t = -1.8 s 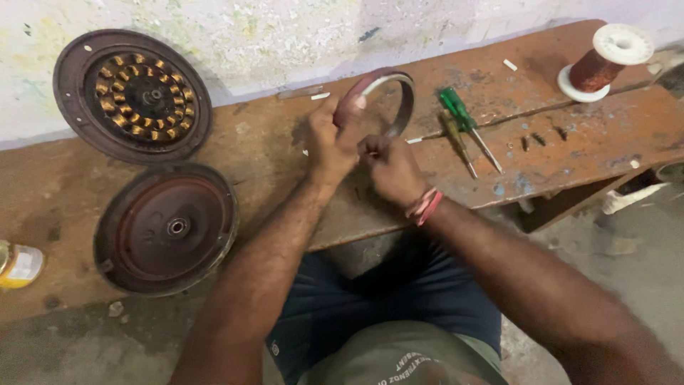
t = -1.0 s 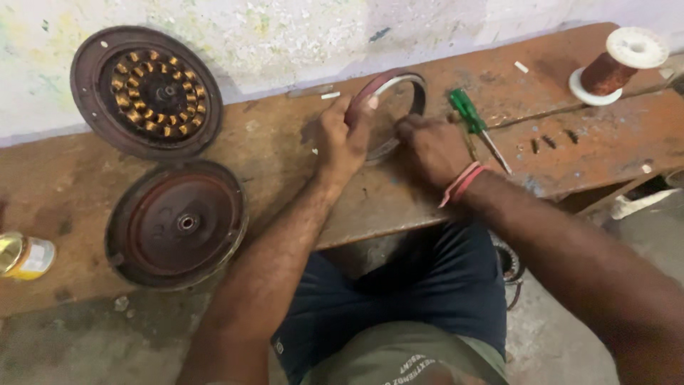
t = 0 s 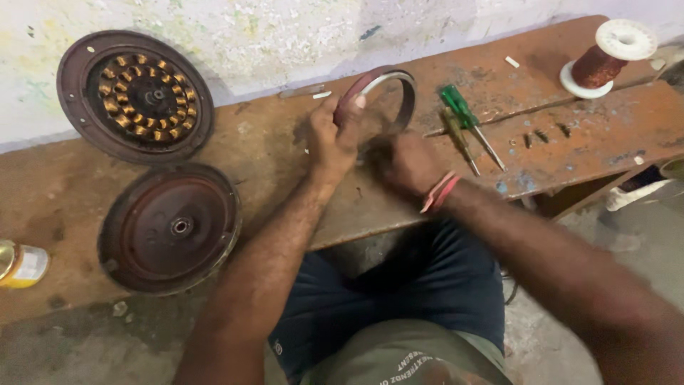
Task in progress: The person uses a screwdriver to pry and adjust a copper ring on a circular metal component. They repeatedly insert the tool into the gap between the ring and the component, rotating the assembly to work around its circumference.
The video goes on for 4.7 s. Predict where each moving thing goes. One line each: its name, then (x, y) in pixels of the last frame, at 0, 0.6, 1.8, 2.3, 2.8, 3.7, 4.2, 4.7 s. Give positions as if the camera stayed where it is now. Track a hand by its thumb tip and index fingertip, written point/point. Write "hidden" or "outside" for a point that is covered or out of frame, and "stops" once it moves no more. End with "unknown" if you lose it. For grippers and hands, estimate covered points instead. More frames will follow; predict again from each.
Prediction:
olive-handled small screwdriver: (458, 139) (458, 139) (458, 139) (458, 139) (458, 139) (458, 139) (456, 126) (426, 112)
left hand: (362, 98)/(355, 114) (360, 102)/(357, 109) (366, 98)/(352, 119) (363, 98)/(353, 120) (365, 100)/(354, 118) (357, 100)/(348, 119) (348, 107)/(358, 113) (348, 104)/(358, 108)
right hand: (380, 161)/(371, 152) (401, 149)/(395, 140) (386, 166)/(382, 133) (401, 147)/(393, 139) (396, 153)/(396, 143) (422, 140)/(419, 130) (459, 139)/(466, 125) (421, 130)/(423, 110)

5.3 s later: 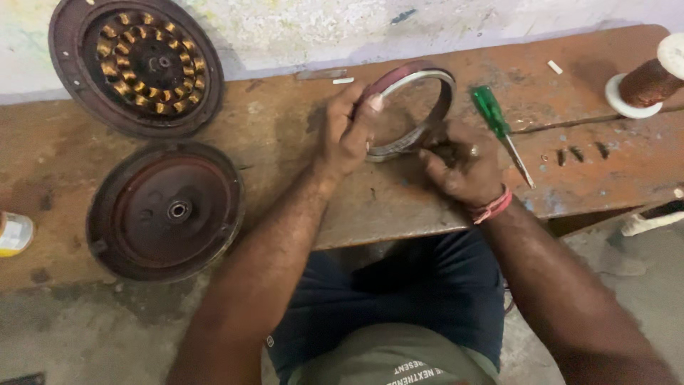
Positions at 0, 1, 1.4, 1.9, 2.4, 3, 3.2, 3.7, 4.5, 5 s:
olive-handled small screwdriver: (449, 152) (442, 157) (441, 159) (440, 159) (439, 160) (445, 152) (438, 158) stops
left hand: (379, 98)/(383, 106) (374, 100)/(380, 104) (376, 102)/(388, 98) (374, 103)/(384, 102) (373, 102)/(385, 98) (387, 104)/(390, 91) (390, 102)/(389, 94) (390, 103)/(386, 103) (387, 102)/(388, 92) (388, 101)/(387, 95)

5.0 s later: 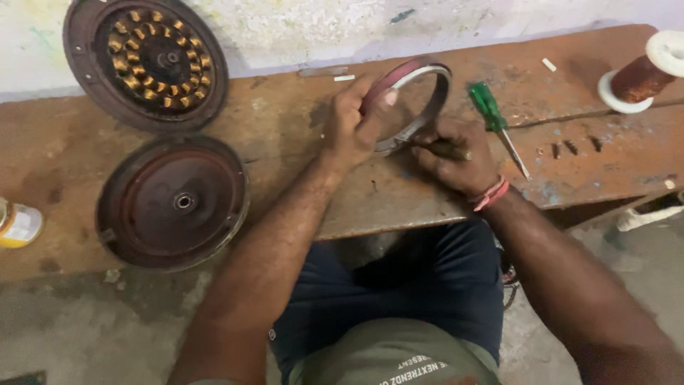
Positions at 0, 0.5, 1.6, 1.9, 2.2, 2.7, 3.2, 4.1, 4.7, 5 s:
olive-handled small screwdriver: (438, 149) (438, 148) (439, 147) (434, 146) (425, 157) (431, 153) stops
left hand: (392, 94)/(391, 90) (389, 95)/(386, 95) (376, 84)/(383, 65) (380, 88)/(387, 72) (377, 89)/(390, 78) (378, 89)/(384, 91) (379, 89)/(386, 95) stops
right hand: (421, 154)/(424, 144) (418, 154)/(422, 143) (419, 155)/(420, 139) (417, 156)/(420, 140) (410, 163)/(409, 148) (412, 158)/(415, 147) (410, 156)/(412, 146) (409, 156)/(412, 144) (414, 156)/(418, 143) (410, 152)/(416, 138)

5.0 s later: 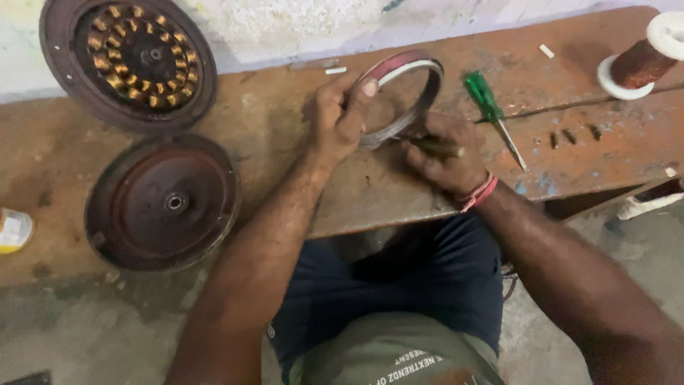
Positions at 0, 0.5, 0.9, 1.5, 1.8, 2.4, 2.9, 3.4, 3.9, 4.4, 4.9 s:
olive-handled small screwdriver: (427, 144) (428, 141) (433, 143) (430, 145) (429, 143) (441, 141) (433, 147) (432, 151) (432, 145) (432, 146) (434, 151)
left hand: (370, 85)/(379, 93) (374, 84)/(377, 98) (373, 86)/(383, 91) (373, 86)/(378, 97) (372, 83)/(379, 93) (375, 88)/(381, 110) (361, 82)/(369, 105) stops
right hand: (405, 146)/(411, 132) (408, 142)/(417, 136) (408, 142)/(414, 136) (407, 146)/(415, 139) (406, 145)/(409, 139) (417, 137)/(430, 134) (406, 150)/(414, 141) (405, 151)/(412, 142) (403, 145)/(412, 141) (404, 146)/(407, 139) (407, 150)/(411, 143)

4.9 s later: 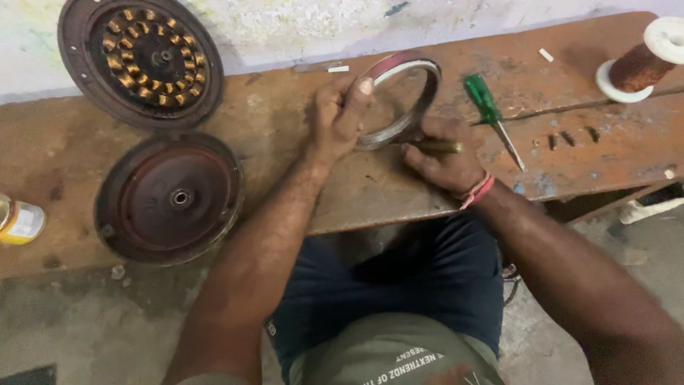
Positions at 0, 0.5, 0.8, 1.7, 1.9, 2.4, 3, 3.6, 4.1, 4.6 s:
maroon-edged metal rotor ring: (394, 99) (396, 101) (393, 102) (400, 102) (408, 101) (390, 107) (396, 98) stops
olive-handled small screwdriver: (426, 144) (419, 137) (412, 135) (512, 102) (508, 120) (493, 146) stops
small green abrasive strip: hidden hidden hidden (450, 144) (450, 144) (450, 144) (432, 134) hidden hidden hidden
left hand: (366, 83)/(369, 104) (367, 86)/(371, 106) (365, 85)/(370, 105) (363, 91)/(374, 103) (371, 94)/(378, 113) (385, 71)/(388, 75) (391, 97)/(378, 78) (397, 77)/(388, 71) (387, 79)/(384, 70) (387, 77)/(372, 90)
right hand: (404, 149)/(408, 141) (402, 145)/(409, 135) (399, 144)/(404, 136) (500, 111)/(513, 91) (492, 129)/(508, 98) (473, 139)/(471, 127) (441, 155)/(437, 140) (417, 146)/(405, 125) (423, 141)/(409, 126) (413, 139)/(401, 127)

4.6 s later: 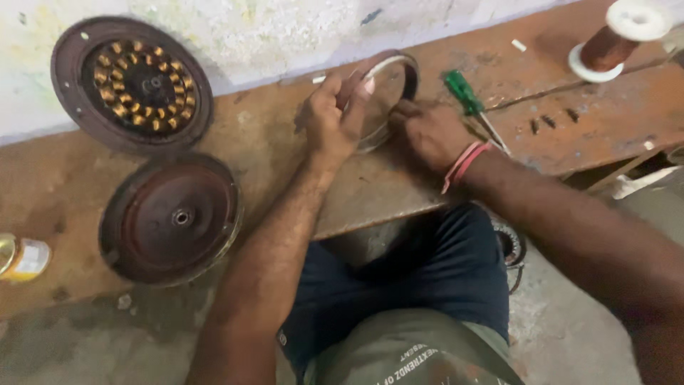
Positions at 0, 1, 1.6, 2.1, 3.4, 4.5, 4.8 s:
green-handled screwdriver: (473, 107) (473, 107) (473, 107) (480, 100) (453, 139) (485, 168) (439, 158)
left hand: (368, 78)/(355, 91) (359, 78)/(357, 71) (356, 75)/(353, 63) (355, 76)/(354, 68) (347, 80)/(352, 69) (365, 93)/(360, 96) (362, 92)/(361, 99)
right hand: (400, 135)/(387, 125) (412, 137)/(406, 128) (490, 116)/(486, 113) (484, 108)/(497, 102) (434, 127)/(430, 124) (401, 147)/(398, 144) (407, 127)/(409, 125)

